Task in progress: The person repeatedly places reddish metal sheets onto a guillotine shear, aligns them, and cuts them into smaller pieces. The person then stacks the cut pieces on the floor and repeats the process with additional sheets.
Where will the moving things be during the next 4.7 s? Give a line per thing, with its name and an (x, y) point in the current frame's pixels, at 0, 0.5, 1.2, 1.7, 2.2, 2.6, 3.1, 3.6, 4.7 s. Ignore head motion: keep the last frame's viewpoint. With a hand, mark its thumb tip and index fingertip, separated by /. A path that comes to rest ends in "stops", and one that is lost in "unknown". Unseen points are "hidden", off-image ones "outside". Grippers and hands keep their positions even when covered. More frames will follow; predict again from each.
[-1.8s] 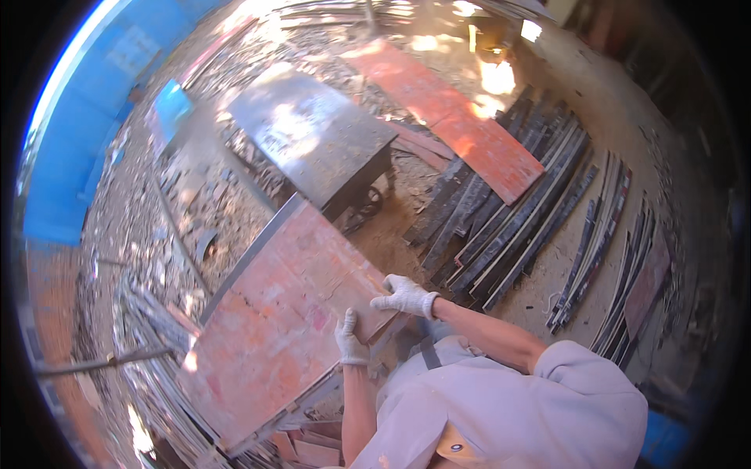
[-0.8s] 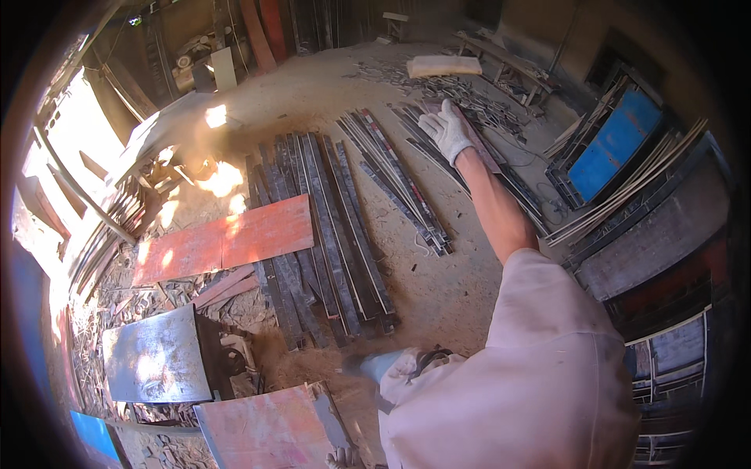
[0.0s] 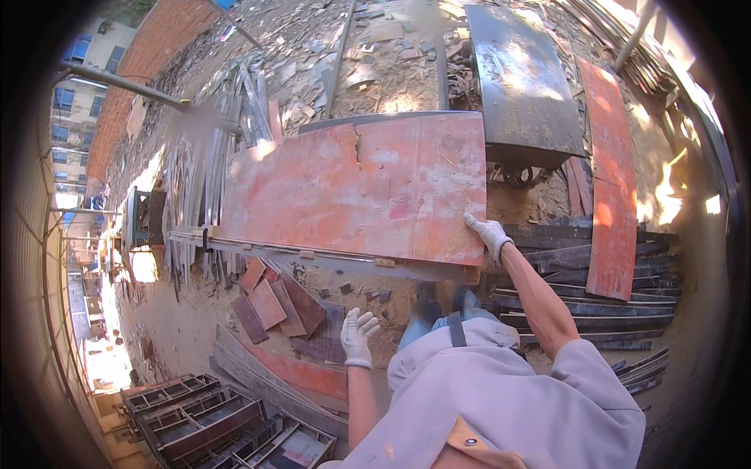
worn pinkish-red panel: (352, 190) (452, 202) (574, 410) (605, 380) (645, 414) (642, 351) (668, 278) (674, 263) (661, 377)
left hand: (346, 311)/(354, 307) (357, 235)/(370, 232) (574, 358)/(571, 350) (548, 330)/(530, 323) (580, 332)/(581, 326) (586, 302)/(586, 299) (612, 228)/(605, 230) (605, 197)/(602, 199) (617, 287)/(616, 271)
right hand: (465, 216)/(466, 222) (580, 215)/(569, 217) (631, 424)/(629, 406) (633, 419)/(634, 408) (622, 429)/(623, 419) (637, 409)/(635, 402) (693, 350)/(684, 341) (700, 318)/(691, 310) (597, 424)/(592, 420)

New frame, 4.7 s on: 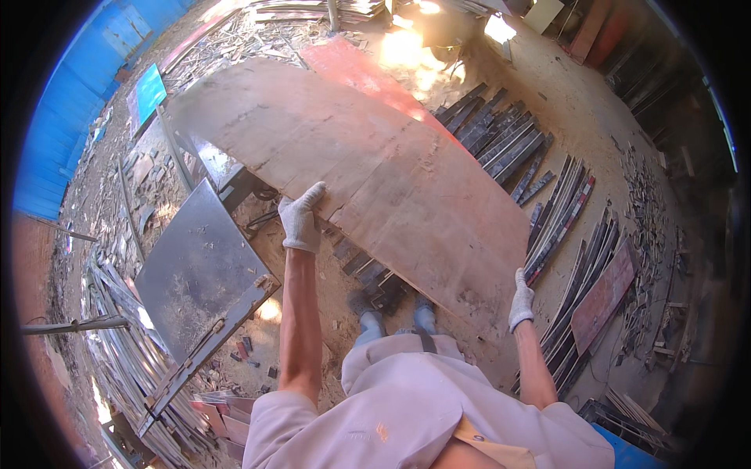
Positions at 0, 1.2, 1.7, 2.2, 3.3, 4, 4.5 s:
worn pinkish-red panel: (375, 176) (390, 185) (368, 181) (349, 163) (339, 94) (322, 168) (426, 251)
left hand: (320, 183)/(310, 174) (324, 233)/(310, 211) (278, 218)/(300, 206) (274, 193)/(278, 190) (265, 134)/(270, 135) (242, 175)/(248, 173) (312, 222)/(315, 219)
right hand: (523, 269)/(520, 271) (573, 224)/(562, 217) (575, 229)/(567, 215) (554, 229)/(549, 211) (532, 90)/(528, 84) (480, 274)/(482, 265) (527, 361)/(517, 366)

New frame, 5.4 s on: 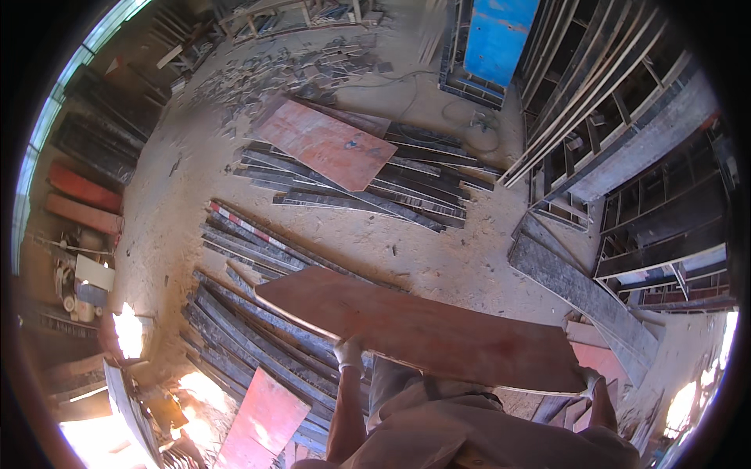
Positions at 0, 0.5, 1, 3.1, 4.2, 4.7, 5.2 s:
worn pinkish-red panel: (422, 331) (421, 294) (413, 227) (329, 119) (289, 148) stops
left hand: (358, 335)/(355, 336) (377, 264)/(375, 263) (369, 192)/(364, 189) (266, 146)/(263, 151) (451, 408)/(446, 409) (439, 459)/(439, 458) (328, 429)/(328, 430)
right hand: (576, 363)/(571, 369) (550, 399)/(540, 404) (543, 336)/(541, 349) (430, 180)/(429, 190) (438, 267)/(443, 266) (385, 353)/(387, 353) (298, 415)/(307, 410)

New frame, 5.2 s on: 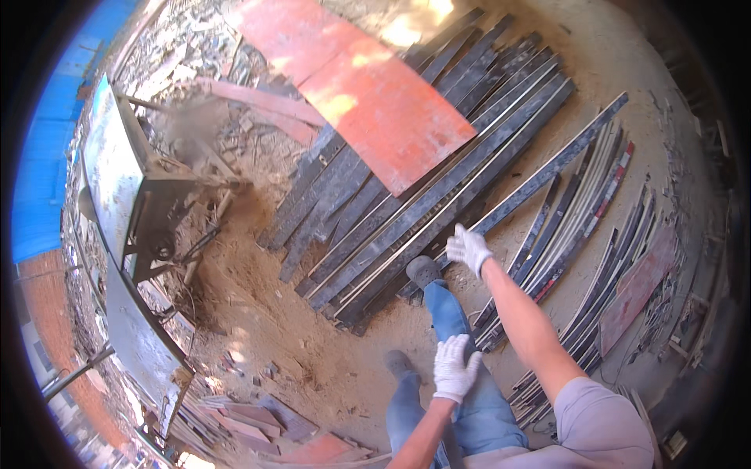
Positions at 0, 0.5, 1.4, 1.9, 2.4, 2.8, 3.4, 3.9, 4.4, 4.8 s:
long cracked orange-red panel: (346, 82) (356, 99) outside outside (187, 432) (145, 383) (130, 315) (114, 301) (115, 305) (108, 333)
dark sliding table with fence: (143, 340) (143, 340) (143, 340) (143, 340) (143, 340) (143, 340) (143, 340) (143, 340) (143, 340) (133, 326)
left hand: (476, 352)/(463, 337) (473, 316)/(464, 302) (378, 290)/(412, 276) (433, 373)/(429, 379) outside (179, 415)/(180, 412) (143, 353)/(155, 346) (149, 365)/(159, 363) (156, 370)/(151, 361) (154, 364)/(152, 358)
right hand: (456, 224)/(451, 234) (418, 160)/(416, 171) outside/(593, 467) (577, 428)/(569, 424) (519, 384)/(510, 379) (299, 349)/(317, 346) (177, 120)/(203, 127) (193, 62)/(234, 54) (235, 106)/(281, 79) (201, 280)/(172, 240)

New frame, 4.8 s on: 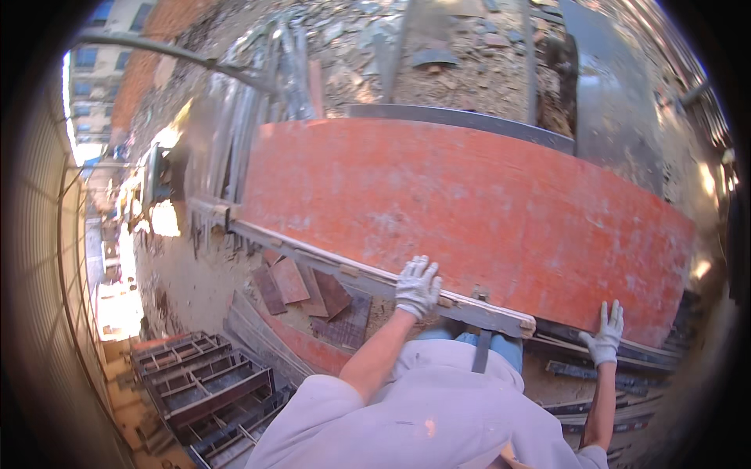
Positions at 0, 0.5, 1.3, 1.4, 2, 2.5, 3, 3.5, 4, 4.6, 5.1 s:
long cracked orange-red panel: (458, 211) (486, 201) (500, 195) (497, 191) (498, 190) (477, 166) (424, 217) (401, 275) (388, 280) (388, 280) (398, 269)
squarish orange-red offcut: hidden hidden hidden hidden hidden (640, 240) (637, 236) (569, 422) (475, 429) (341, 313) (341, 313)
dark sliding table with fence: (434, 199) (445, 183) (462, 161) (458, 157) (462, 143) (451, 120) (426, 185) (428, 219) (431, 207) stops
left hand: (438, 280)/(433, 265) (438, 264)/(434, 253) (439, 248)/(435, 244) (438, 247)/(434, 243) (439, 242)/(434, 239) (424, 233)/(419, 230) (412, 303)/(410, 297) (418, 353)/(413, 342) (408, 413)/(407, 406) (395, 423)/(398, 424) (391, 416)/(394, 408)
right hand: (587, 334)/(610, 301) (592, 317)/(604, 287) (599, 306)/(613, 275) (599, 305)/(613, 274) (603, 303)/(617, 273) (625, 290)/(648, 287) (650, 318)/(647, 315) outside (493, 446)/(490, 449) (476, 402)/(485, 394) (507, 359)/(508, 344)

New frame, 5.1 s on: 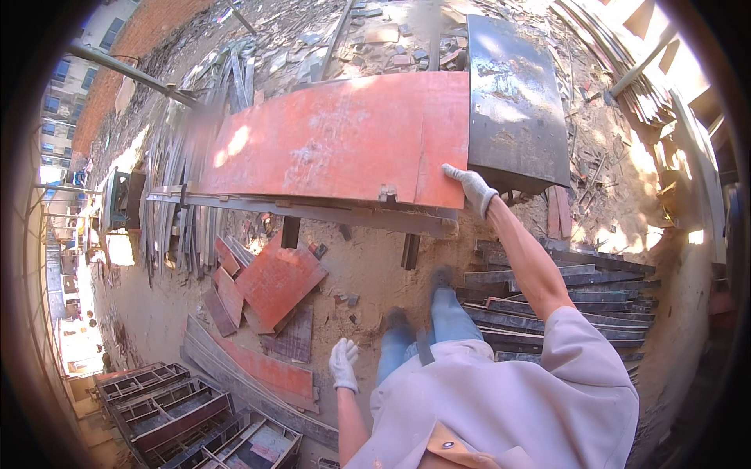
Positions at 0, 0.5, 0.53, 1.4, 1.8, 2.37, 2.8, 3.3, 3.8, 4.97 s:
long cracked orange-red panel: (334, 141) (436, 164) (442, 171) (608, 294) (641, 272) (650, 226) (608, 246) (599, 255) (592, 294) (593, 298)
left hand: (340, 342)/(343, 338) (324, 206)/(346, 194) (346, 206)/(362, 197) (557, 233)/(548, 236) (571, 201)/(570, 201) (580, 165)/(580, 170) (540, 173)/(538, 174) (529, 162)/(528, 167) (554, 233)/(553, 226) (537, 315)/(550, 289)
right hand: (448, 167)/(447, 175) (620, 257)/(610, 248) (630, 279)/(621, 269) (604, 448)/(604, 440) (657, 404)/(654, 397) (690, 369)/(686, 362) (614, 409)/(618, 405) (599, 413)/(602, 407) (567, 461)/(562, 449) (587, 440)/(581, 423)

